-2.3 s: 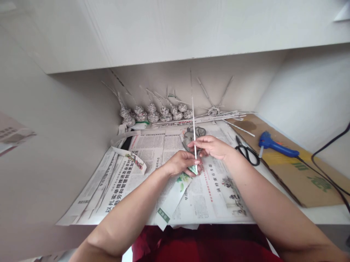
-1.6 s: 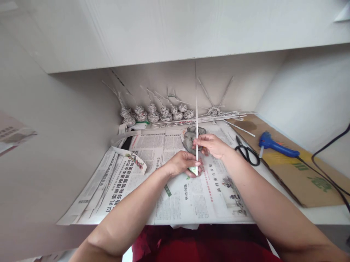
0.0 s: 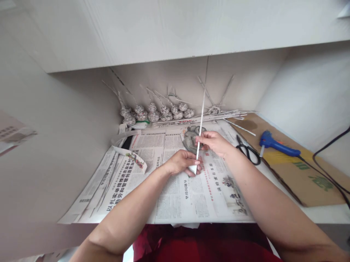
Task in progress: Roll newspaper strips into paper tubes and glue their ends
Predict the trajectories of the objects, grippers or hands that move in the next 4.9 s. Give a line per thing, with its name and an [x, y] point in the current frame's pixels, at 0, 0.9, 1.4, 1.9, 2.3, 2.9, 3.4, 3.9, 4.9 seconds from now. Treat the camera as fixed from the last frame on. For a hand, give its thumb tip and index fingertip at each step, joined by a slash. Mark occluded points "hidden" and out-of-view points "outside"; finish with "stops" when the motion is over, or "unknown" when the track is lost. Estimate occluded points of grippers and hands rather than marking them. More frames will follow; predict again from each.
rolled newspaper tube: [202, 121] [203, 119] [205, 117] [228, 123] [219, 136] [216, 136] [215, 171] [211, 176] [197, 179]
left hand: [202, 162]/[203, 165] [202, 162]/[203, 163] [198, 163]/[199, 158] [179, 150]/[176, 147] [164, 134]/[162, 134] [147, 129]/[148, 129] [145, 130]/[146, 132] [144, 130]/[147, 131] [144, 128]/[145, 131]
right hand: [197, 138]/[197, 141] [198, 138]/[196, 141] [194, 138]/[198, 142] [192, 137]/[193, 139] [195, 134]/[191, 133] [178, 165]/[172, 164] [221, 177]/[220, 178] [210, 184]/[212, 184] [195, 175]/[199, 187]

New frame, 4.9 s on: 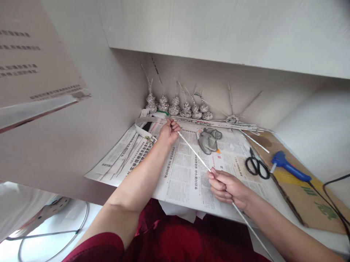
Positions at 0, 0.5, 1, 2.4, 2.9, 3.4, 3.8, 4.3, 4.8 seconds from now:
rolled newspaper tube: [212, 174] [210, 175] [212, 178] [215, 176] [216, 177] [217, 177] [216, 179] stops
left hand: [169, 118]/[171, 121] [173, 119]/[175, 123] [179, 121]/[181, 125] [192, 129]/[196, 127] [194, 130]/[197, 130] [195, 132]/[200, 130] [196, 132]/[201, 132] stops
right hand: [212, 170]/[212, 181] [201, 158]/[202, 168] [197, 153]/[198, 162] [200, 148]/[202, 154] [202, 147]/[201, 154] stops

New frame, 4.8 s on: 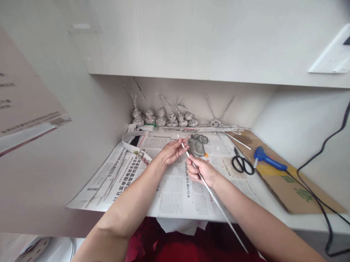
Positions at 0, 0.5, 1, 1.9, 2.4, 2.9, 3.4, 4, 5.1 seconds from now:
rolled newspaper tube: [206, 185] [205, 186] [205, 186] [205, 184] [207, 185] [211, 189] [206, 180] [208, 184] [214, 186]
left hand: [181, 139]/[185, 141] [182, 140]/[186, 142] [183, 143]/[187, 141] [182, 141]/[185, 140] [179, 138]/[182, 137] [182, 141]/[184, 139] [181, 140]/[183, 139] [181, 140]/[184, 139] [188, 144]/[191, 143]
right hand: [190, 154]/[189, 164] [188, 154]/[188, 161] [189, 155]/[187, 163] [192, 168]/[194, 173] [215, 192]/[213, 205] [197, 170]/[196, 177] [190, 160]/[190, 168] [189, 157]/[188, 164] [201, 171]/[204, 178]

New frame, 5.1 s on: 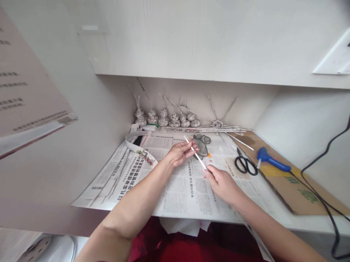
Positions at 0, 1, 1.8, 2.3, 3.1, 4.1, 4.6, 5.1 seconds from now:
blue hot glue gun: [270, 159] [270, 159] [270, 159] [270, 159] [270, 159] [270, 159] [268, 157] [225, 160]
left hand: [191, 144]/[194, 143] [193, 145]/[196, 144] [196, 149]/[199, 147] [193, 148]/[195, 146] [199, 153]/[197, 150] [198, 151]/[194, 149] [201, 153]/[197, 149] [204, 155]/[201, 150]
right hand: [205, 171]/[208, 178] [215, 176]/[216, 189] [204, 162]/[204, 171] [199, 154]/[198, 164] [197, 146]/[198, 149] [249, 155]/[248, 149] [271, 165]/[271, 155] [226, 173]/[224, 170]

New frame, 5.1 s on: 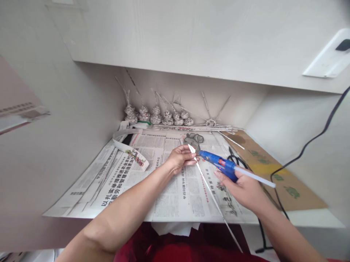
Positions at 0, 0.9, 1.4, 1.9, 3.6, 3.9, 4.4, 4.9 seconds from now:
blue hot glue gun: [221, 164] [214, 165] [212, 165] [214, 167] [276, 168] [265, 161] [259, 154] [265, 156]
right hand: [219, 173]/[217, 170] [216, 172]/[215, 170] [216, 174]/[214, 172] [218, 177]/[216, 171] [279, 174]/[278, 167] [272, 169]/[269, 159] [264, 158]/[265, 147] [203, 174]/[203, 181]

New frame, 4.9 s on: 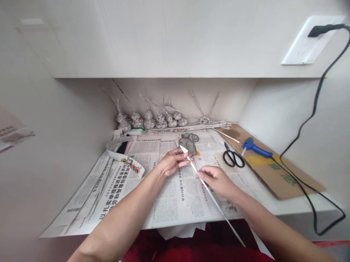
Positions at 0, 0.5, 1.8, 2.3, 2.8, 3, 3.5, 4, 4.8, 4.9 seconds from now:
rolled newspaper tube: [207, 188] [210, 187] [209, 189] [211, 190] [211, 188] [210, 189] [210, 188] [207, 182] [244, 162] [234, 156]
left hand: [188, 155]/[188, 152] [189, 155]/[187, 153] [184, 151]/[185, 149] [182, 147]/[183, 147] [179, 145]/[180, 144] [181, 145]/[184, 144] [189, 153]/[191, 153] [177, 143]/[179, 144] [184, 150]/[181, 154] [189, 157]/[184, 163]
right hand: [197, 173]/[199, 180] [199, 176]/[203, 181] [201, 172]/[202, 184] [203, 173]/[203, 185] [203, 173]/[202, 183] [203, 172]/[203, 182] [201, 170]/[201, 180] [206, 175]/[206, 186] [239, 143]/[240, 148] [233, 139]/[234, 142]

